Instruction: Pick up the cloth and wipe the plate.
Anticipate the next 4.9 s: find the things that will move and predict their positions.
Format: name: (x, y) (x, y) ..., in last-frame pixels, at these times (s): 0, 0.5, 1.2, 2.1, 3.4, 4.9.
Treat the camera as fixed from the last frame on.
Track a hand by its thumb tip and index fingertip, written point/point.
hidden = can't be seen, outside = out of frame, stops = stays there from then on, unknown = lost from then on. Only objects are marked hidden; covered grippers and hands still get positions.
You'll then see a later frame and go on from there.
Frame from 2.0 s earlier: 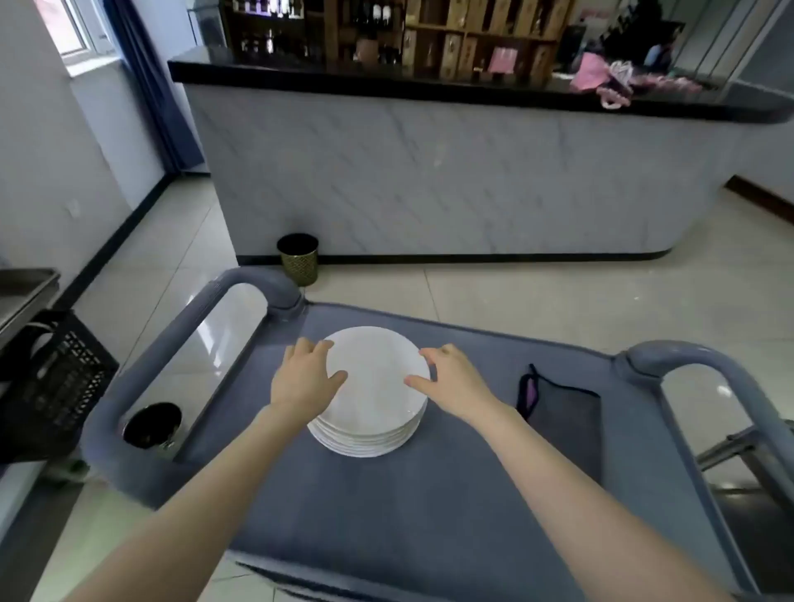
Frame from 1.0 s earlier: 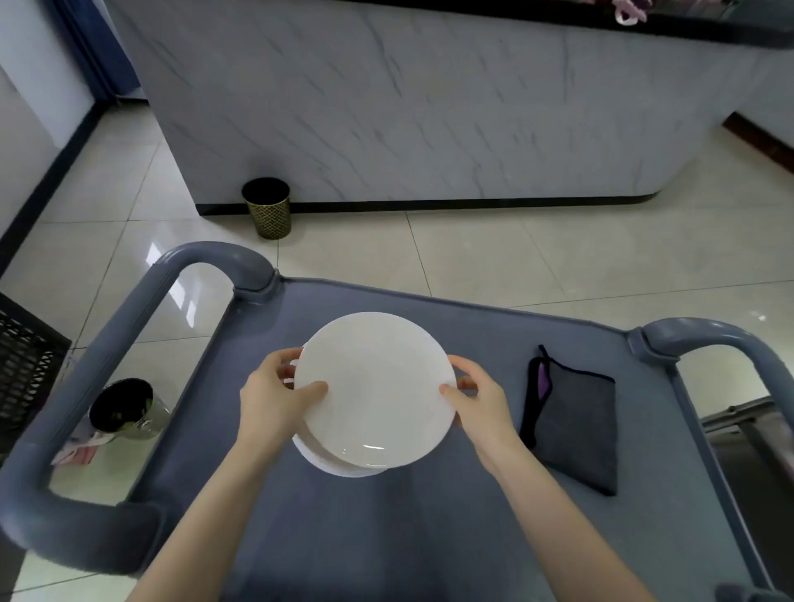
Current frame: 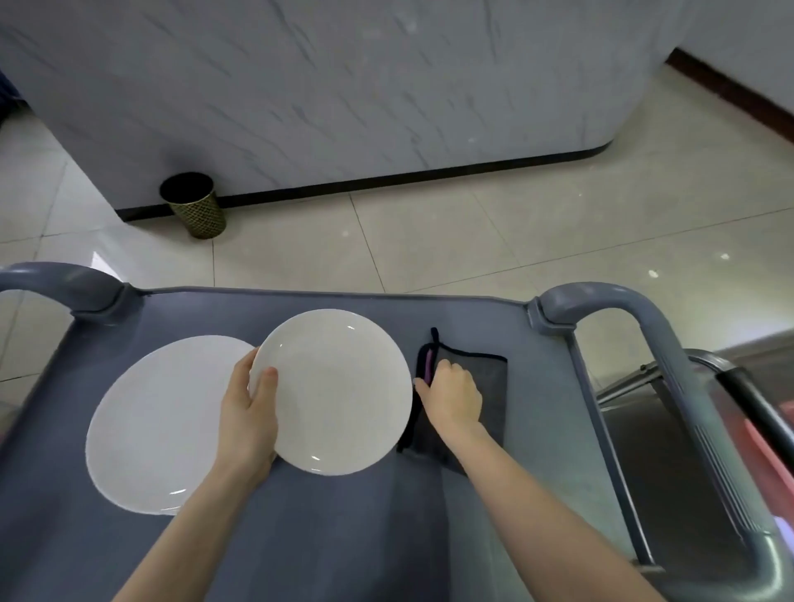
white round plate: (331, 392) (364, 386) (374, 398) (376, 389) (351, 399) (343, 395)
gray and purple cloth: (462, 403) (451, 394) (465, 448) (389, 439) (405, 458) (392, 448)
left hand: (267, 369)/(271, 346) (301, 356)/(306, 332) (296, 334)/(318, 308) (279, 349)/(302, 319) (278, 343)/(307, 329) (262, 331)/(293, 316)
right hand: (418, 376)/(440, 378) (459, 368)/(461, 382) (383, 368)/(369, 308) (300, 420)/(285, 351) (362, 408)/(368, 340) (315, 344)/(309, 291)

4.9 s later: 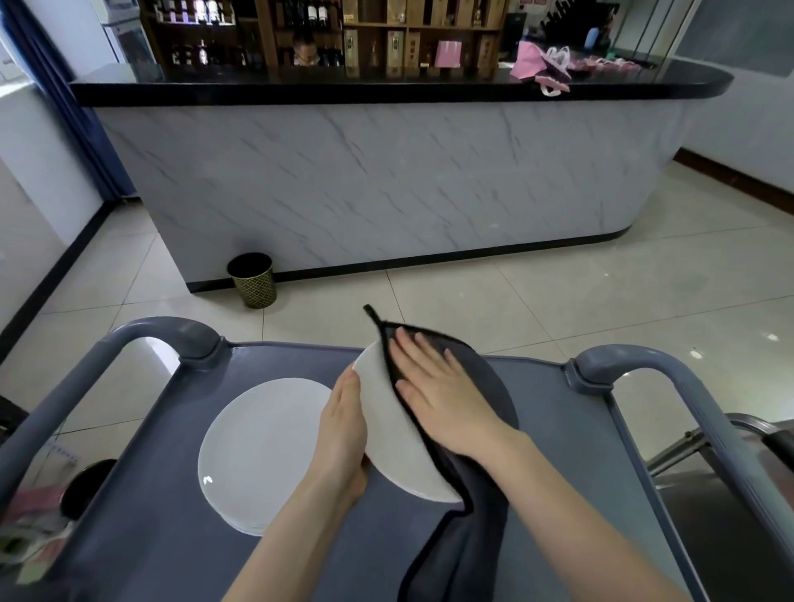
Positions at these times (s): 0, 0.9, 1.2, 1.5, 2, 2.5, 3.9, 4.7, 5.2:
white round plate: (419, 420) (420, 431) (431, 445) (413, 411) (416, 411) (420, 407) (435, 378) (440, 380) (433, 392)
gray and purple cloth: (462, 465) (480, 434) (497, 454) (476, 490) (494, 411) (489, 436) (472, 459) (482, 446) (505, 452)
left hand: (362, 363)/(378, 356) (357, 379)/(381, 374) (370, 387)/(385, 369) (347, 381)/(358, 363) (372, 340)/(391, 336) (385, 332)/(401, 337) (393, 331)/(391, 326) (397, 349)/(394, 341) (394, 340)/(395, 338)
right hand: (397, 377)/(389, 338) (435, 436)/(421, 387) (446, 367)/(431, 330) (473, 400)/(472, 388) (438, 326)/(442, 329) (467, 342)/(462, 340) (496, 354)/(491, 345) (501, 349)/(498, 339) (493, 368)/(489, 351)

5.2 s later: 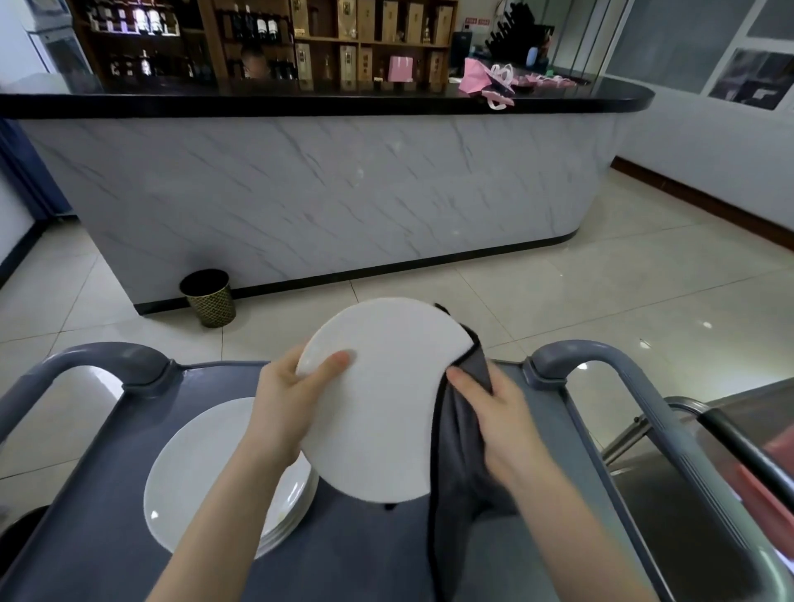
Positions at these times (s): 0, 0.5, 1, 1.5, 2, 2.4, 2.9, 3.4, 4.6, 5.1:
white round plate: (390, 400) (386, 434) (390, 395) (388, 392) (392, 438) (402, 395) (406, 398) (400, 425) (387, 433) (383, 399)
gray and purple cloth: (463, 453) (465, 429) (428, 477) (459, 460) (465, 466) (439, 471) (424, 497) (456, 477) (457, 448) (429, 436)
left hand: (347, 350)/(348, 348) (384, 365)/(384, 361) (334, 361)/(338, 353) (335, 346)/(339, 344) (382, 356)/(377, 367) (351, 368)/(355, 356) (358, 383)/(353, 375) (363, 369)/(362, 373) (364, 404)/(348, 404) (346, 371)/(332, 378)
right hand: (447, 372)/(443, 355) (414, 354)/(423, 358) (451, 361)/(445, 354) (450, 374)/(445, 361) (436, 358)/(436, 365) (463, 354)/(456, 351) (467, 370)/(458, 368) (447, 355)/(444, 363) (400, 470)/(403, 427) (387, 487)/(384, 444)

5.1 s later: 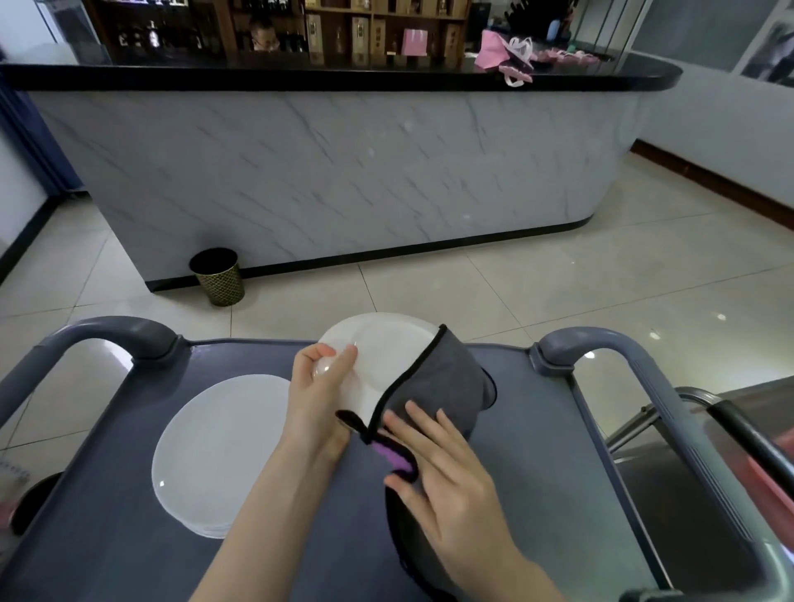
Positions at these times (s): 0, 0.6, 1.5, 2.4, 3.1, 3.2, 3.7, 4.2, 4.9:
white round plate: (387, 379) (375, 372) (408, 429) (407, 435) (388, 384) (395, 389) (394, 370) (390, 411) (378, 412)
gray and purple cloth: (432, 416) (436, 430) (446, 414) (421, 401) (417, 435) (421, 445) (415, 460) (434, 455) (426, 439)
left hand: (351, 350)/(336, 356) (339, 349)/(324, 324) (338, 330)/(363, 320) (345, 356)/(359, 335) (337, 343)/(354, 355) (340, 341)/(357, 359) (336, 350)/(335, 339) (340, 372)/(343, 358) (331, 377)/(333, 362)
right hand: (389, 464)/(386, 422) (437, 425)/(433, 377) (391, 345)/(384, 320) (374, 416)/(353, 377) (355, 462)/(344, 415) (350, 455)/(341, 412) (347, 485)/(341, 432) (408, 374)/(395, 338) (360, 457)/(350, 404)

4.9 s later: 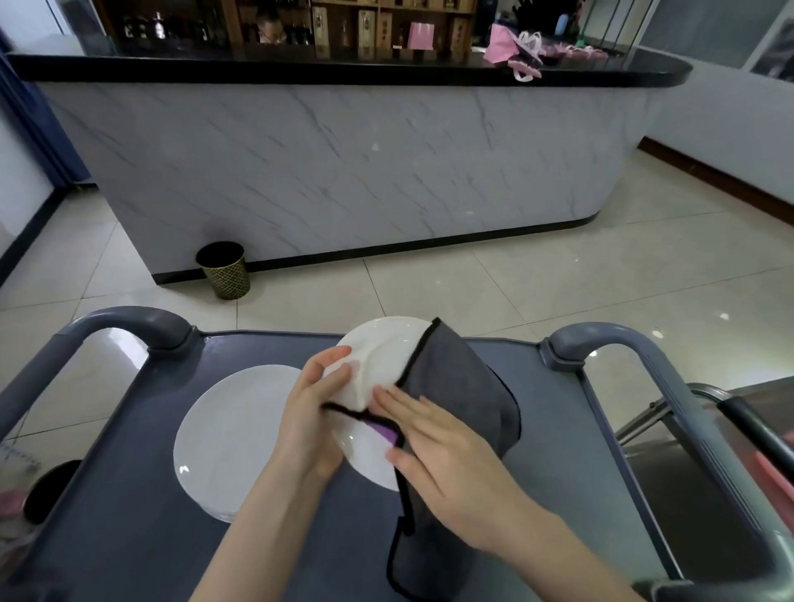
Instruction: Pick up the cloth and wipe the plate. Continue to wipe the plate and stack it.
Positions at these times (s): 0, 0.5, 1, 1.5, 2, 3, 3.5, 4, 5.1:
white round plate: (399, 402) (395, 401) (391, 409) (380, 392) (442, 378) (462, 444) (470, 428) (459, 423) (459, 423)
gray and purple cloth: (449, 428) (449, 442) (443, 444) (443, 505) (483, 502) (585, 535) (581, 527) (540, 488) (379, 501)
left hand: (353, 367)/(355, 352) (350, 364)/(354, 347) (346, 374)/(349, 358) (328, 357)/(327, 348) (388, 346)/(390, 357) (410, 451)/(420, 459) (431, 437)/(432, 454) (518, 495)/(514, 479) (202, 439)/(192, 419)
right hand: (386, 445)/(373, 394) (384, 451)/(369, 398) (372, 415)/(362, 367) (477, 447)/(463, 403) (515, 403)/(511, 391) (556, 447)/(558, 444) (559, 446)/(554, 442) (505, 387)/(497, 383) (318, 421)/(340, 424)

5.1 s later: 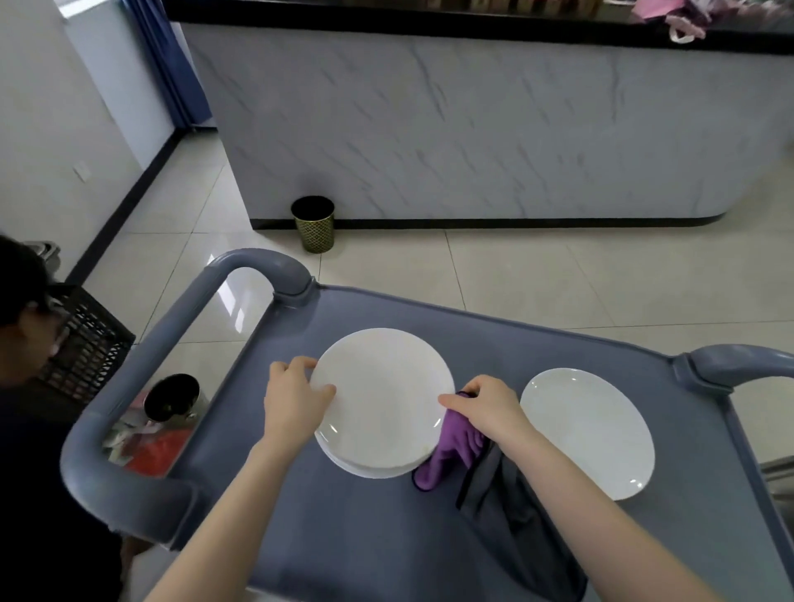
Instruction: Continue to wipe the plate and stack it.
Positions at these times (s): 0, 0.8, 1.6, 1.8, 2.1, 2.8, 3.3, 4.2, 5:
white round plate: (382, 397) (423, 377) (570, 404) (568, 408) (592, 420) (587, 413) (575, 414) (602, 399) (605, 398)
gray and purple cloth: (499, 490) (504, 495) (622, 413) (635, 426) (630, 451) (618, 453) (637, 452) (638, 442) (627, 467)
left hand: (330, 390)/(320, 368) (373, 352)/(364, 321) (500, 352)/(512, 327) (499, 356)/(509, 328) (511, 361)/(530, 331) (514, 364)/(526, 335) (503, 351)/(521, 329) (521, 340)/(540, 318) (513, 333)/(529, 308)
right hand: (440, 396)/(460, 404) (495, 386)/(496, 408) (603, 463)/(577, 445) (614, 493)/(589, 421) (582, 475)/(547, 421) (570, 371)/(574, 321) (616, 435)/(589, 377) (555, 405)/(533, 349) (593, 451)/(586, 383)

